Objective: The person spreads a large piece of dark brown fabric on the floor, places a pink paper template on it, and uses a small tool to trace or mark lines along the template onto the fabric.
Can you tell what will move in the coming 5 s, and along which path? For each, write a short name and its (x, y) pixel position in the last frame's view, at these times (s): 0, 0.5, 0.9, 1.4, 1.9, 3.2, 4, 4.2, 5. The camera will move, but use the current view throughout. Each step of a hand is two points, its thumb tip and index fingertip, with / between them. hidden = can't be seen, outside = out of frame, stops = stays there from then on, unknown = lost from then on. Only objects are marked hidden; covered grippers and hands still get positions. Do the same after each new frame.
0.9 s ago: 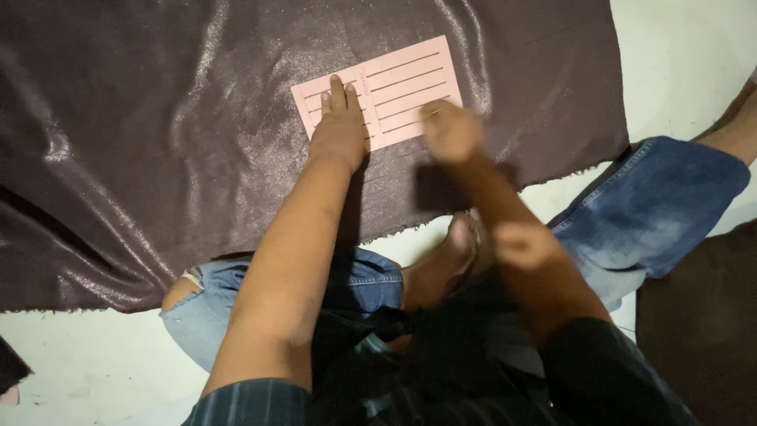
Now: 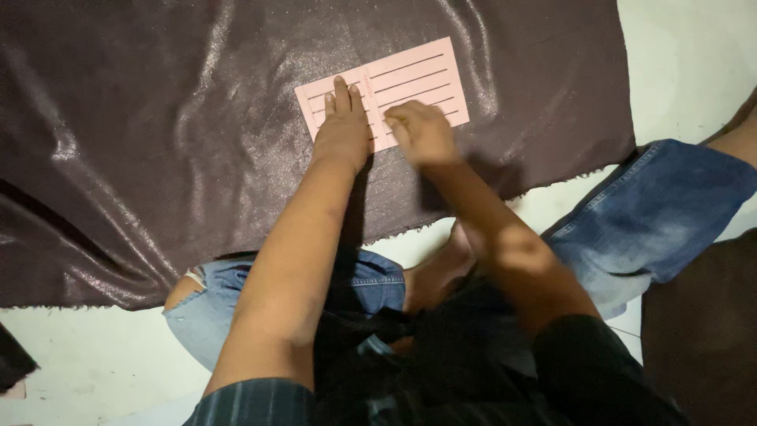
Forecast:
small thin yellowish marking tool: (394, 121) (395, 117) (444, 96) (472, 77) (383, 103) (458, 70) (438, 69) (432, 68) (460, 52)
left hand: (359, 142)/(351, 85) (358, 136)/(351, 84) (360, 140)/(352, 87) (357, 139)/(353, 85) (356, 137)/(371, 85) stops
right hand: (400, 117)/(397, 114) (399, 118)/(396, 115) (443, 92)/(435, 89) (473, 72)/(471, 73) (389, 107)/(388, 104) (452, 71)/(449, 70) (430, 67)/(429, 63) (429, 70)/(427, 65) (464, 47)/(459, 49)

